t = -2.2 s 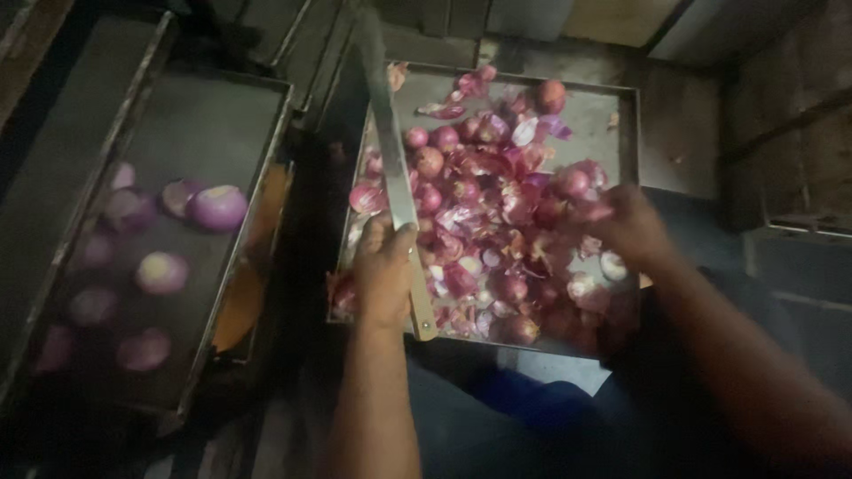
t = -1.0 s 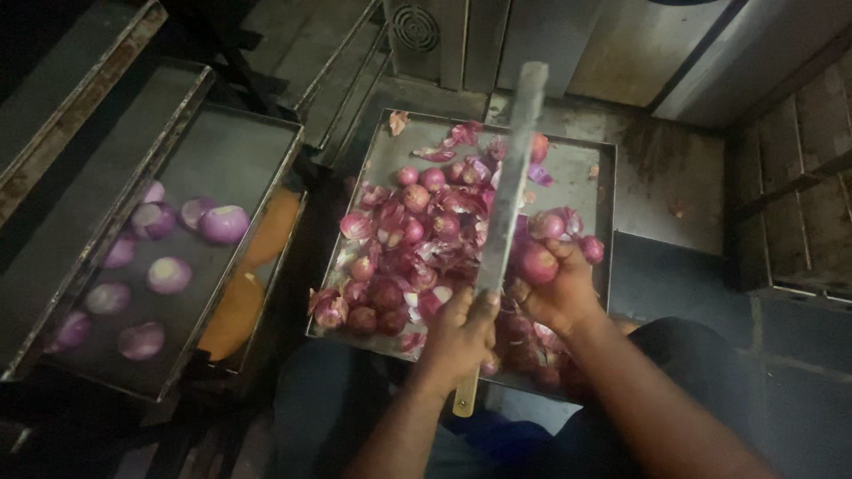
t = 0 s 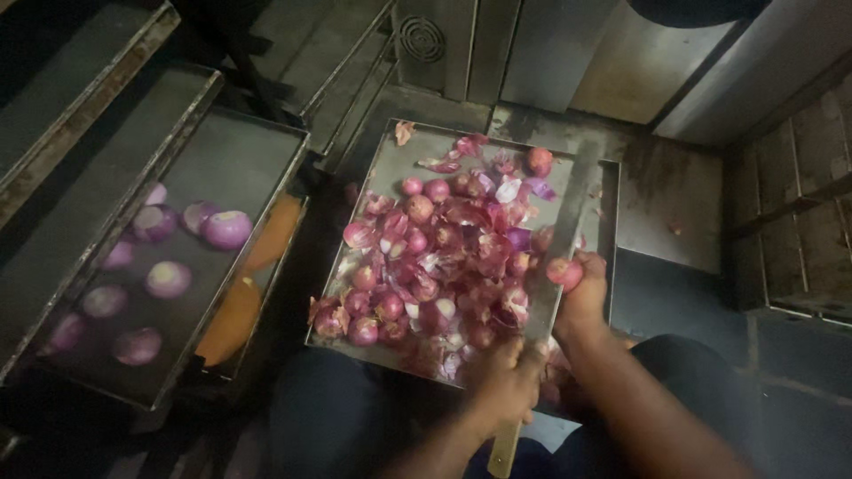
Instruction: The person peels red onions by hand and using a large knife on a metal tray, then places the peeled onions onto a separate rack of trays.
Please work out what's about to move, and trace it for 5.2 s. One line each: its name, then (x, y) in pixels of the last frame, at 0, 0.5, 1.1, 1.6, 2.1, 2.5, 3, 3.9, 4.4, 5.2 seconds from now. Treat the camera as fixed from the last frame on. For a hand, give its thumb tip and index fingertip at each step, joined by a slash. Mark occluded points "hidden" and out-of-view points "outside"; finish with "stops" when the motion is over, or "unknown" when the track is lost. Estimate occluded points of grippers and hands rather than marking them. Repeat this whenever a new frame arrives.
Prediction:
long knife with wooden handle: (549, 295) (536, 279) (419, 214) (482, 255) (497, 246) (505, 226) (506, 263) (504, 256) (516, 288) (507, 289)
red onion: (564, 273) (553, 296) (497, 285) (542, 270) (532, 265) (529, 253) (533, 252) (539, 252) stops
left hand: (546, 345)/(543, 356) (537, 318)/(531, 322) (464, 278)/(448, 274) (501, 299)/(494, 290) (515, 303)/(498, 291) (512, 324)/(501, 311) (512, 314)/(497, 309) (502, 306)/(492, 305) (519, 333)/(505, 318) (509, 315)/(516, 317)
right hand: (577, 253)/(547, 253) (541, 271)/(519, 273) (505, 293)/(500, 271) (564, 245)/(526, 251) (546, 245)/(529, 238) (524, 267)/(536, 232) (528, 267)/(538, 230) (534, 263)/(543, 235) (526, 269)/(536, 234) (535, 272)/(534, 238)

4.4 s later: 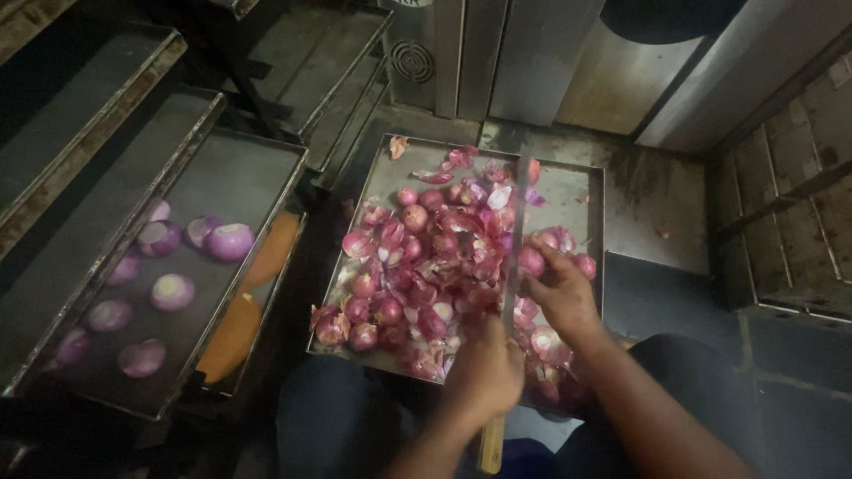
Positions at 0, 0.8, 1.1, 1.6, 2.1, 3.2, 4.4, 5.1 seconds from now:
long knife with wooden handle: (510, 295) (500, 297) (500, 242) (497, 250) (445, 255) (453, 246) (468, 240) (454, 270)
red onion: (531, 262) (535, 262) (517, 283) (515, 283) (508, 293) (499, 293) (508, 287) (513, 280)
left hand: (514, 339)/(500, 325) (504, 322)/(511, 323) (499, 293)/(493, 290) (495, 301)/(491, 290) (458, 287)/(454, 285) (479, 291)/(462, 293) (485, 291)/(474, 292) (485, 292)/(461, 290)
right hand: (519, 277)/(527, 243) (528, 279)/(525, 247) (514, 300)/(514, 268) (517, 288)/(517, 264) (522, 297)/(506, 268) (505, 295)/(498, 277) (516, 292)/(505, 269) (518, 293)/(514, 259)

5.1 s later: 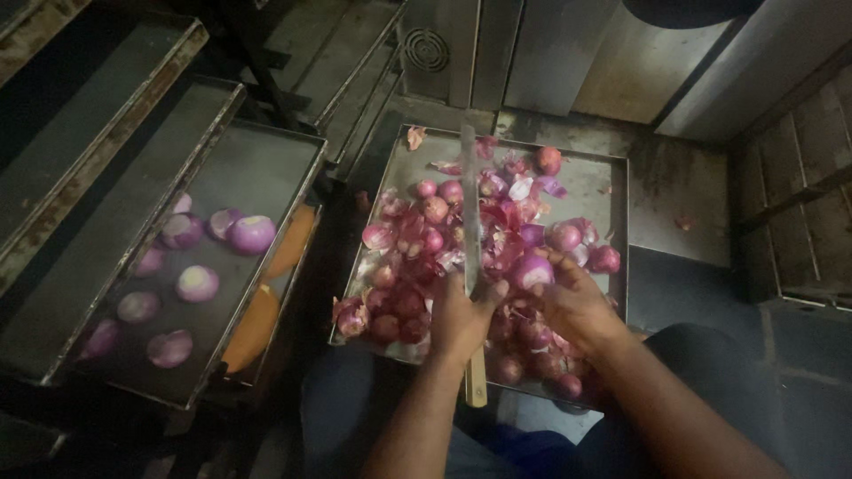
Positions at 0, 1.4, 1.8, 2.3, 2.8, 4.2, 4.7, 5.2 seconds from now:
long knife with wooden handle: (471, 263) (476, 247) (496, 246) (521, 224) (462, 226) (481, 249) (490, 244) (449, 249)
red onion: (531, 274) (540, 279) (535, 283) (532, 282) (526, 293) (532, 280) (529, 285) (524, 308)
left hand: (503, 286)/(478, 283) (494, 286)/(474, 277) (500, 285)/(491, 288) (517, 294)/(499, 288) (486, 282)/(468, 274) (488, 280)/(476, 277) (498, 287)/(487, 286) (473, 279)/(457, 276)
right hand: (537, 287)/(532, 253) (558, 275)/(534, 254) (543, 287)/(526, 256) (536, 289)/(530, 256) (551, 304)/(526, 269) (549, 272)/(530, 254) (543, 282)/(529, 256) (542, 307)/(520, 277)

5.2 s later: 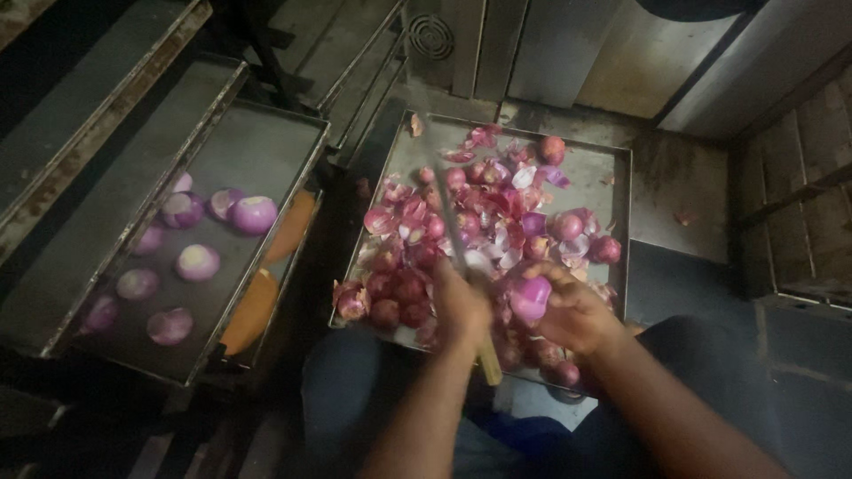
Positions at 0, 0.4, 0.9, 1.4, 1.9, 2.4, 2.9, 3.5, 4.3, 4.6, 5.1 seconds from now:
long knife with wooden handle: (454, 237) (506, 256) (538, 264) (540, 285) (568, 283) (559, 274) (468, 221) (486, 234) (481, 224) (450, 235) (434, 243)
red onion: (528, 297) (565, 272) (563, 275) (572, 269) (583, 277) (585, 280) (517, 272) (556, 226) (218, 240) stops
left hand: (477, 267)/(461, 264) (507, 271)/(512, 284) (529, 291)/(528, 291) (535, 316)/(524, 315) (572, 302)/(567, 328) (561, 306)/(561, 322) (507, 267)/(484, 254) (502, 288)/(471, 257) (495, 268)/(482, 244) (463, 254)/(452, 236) (451, 263)/(446, 250)
right hand: (547, 297)/(527, 266) (575, 249)/(548, 251) (573, 243)/(541, 248) (575, 244)/(550, 246) (591, 252)/(565, 250) (588, 238)/(549, 243) (524, 286)/(518, 257) (566, 240)/(572, 216) (466, 267)/(453, 258) (540, 358)/(522, 329) (551, 275)/(545, 265)

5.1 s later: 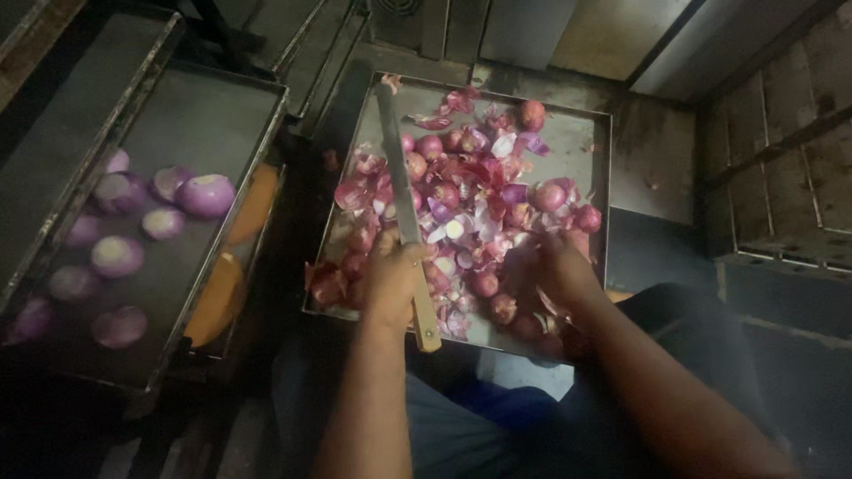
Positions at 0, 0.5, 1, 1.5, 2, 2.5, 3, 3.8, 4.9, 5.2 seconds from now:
long knife with wooden handle: (406, 220) (375, 200) (399, 202) (421, 203) (485, 195) (354, 172) (351, 154) (513, 197) (526, 225) (524, 233)
red onion: hidden hidden hidden hidden hidden hidden hidden (542, 230) (537, 233) (522, 242)
left hand: (425, 240)/(419, 227) (398, 241)/(384, 240) (480, 259)/(467, 241) (432, 260)/(426, 244) (484, 247)/(460, 224) (362, 233)/(348, 210) (363, 221)/(350, 203) (515, 276)/(509, 284) (519, 291)/(513, 301) (518, 289)/(513, 294)
right hand: (528, 248)/(522, 237) (444, 249)/(441, 235) (472, 362)/(455, 344) (591, 355)/(585, 331) (513, 335)/(510, 314) (426, 329)/(411, 319) (365, 294)/(369, 282) (568, 211)/(548, 207) (551, 210)/(522, 215) (534, 226)/(511, 231)

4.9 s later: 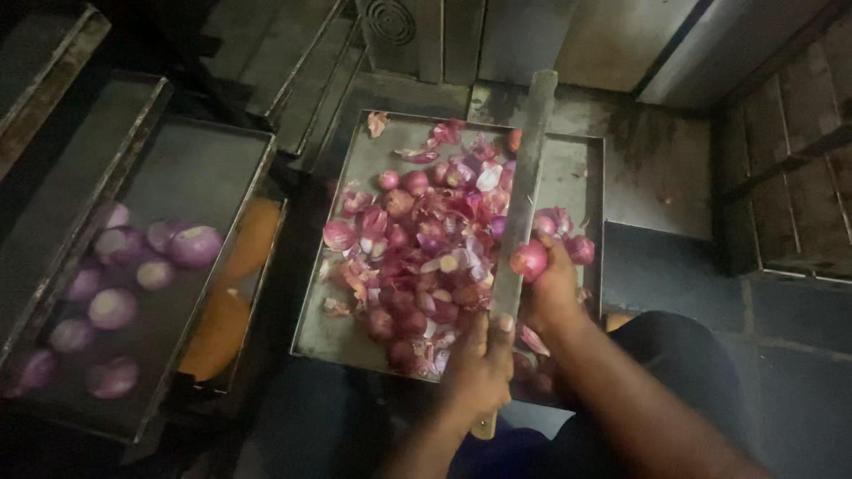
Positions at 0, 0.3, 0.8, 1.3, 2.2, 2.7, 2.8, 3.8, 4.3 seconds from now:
long knife with wooden handle: (514, 253) (512, 261) (431, 179) (437, 200) (445, 239) (492, 270) (489, 278) (471, 228) (459, 251)
red onion: (528, 258) (515, 267) (483, 283) (512, 254) (509, 253) (514, 246) (518, 243) (530, 234) (524, 231)
left hand: (508, 321)/(506, 330) (508, 319)/(507, 323) (490, 292)/(448, 267) (477, 290)/(449, 270) (470, 292)/(449, 274) (508, 329)/(491, 312) (497, 326)/(487, 315) (485, 308)/(471, 302) (475, 306)/(466, 302)
right hand: (541, 234)/(512, 241) (526, 250)/(504, 256) (494, 261)/(480, 250) (529, 232)/(510, 242) (510, 262)/(512, 228) (507, 267)/(513, 226) (512, 265)/(514, 225) (527, 253)/(536, 205) (528, 250)/(533, 214)

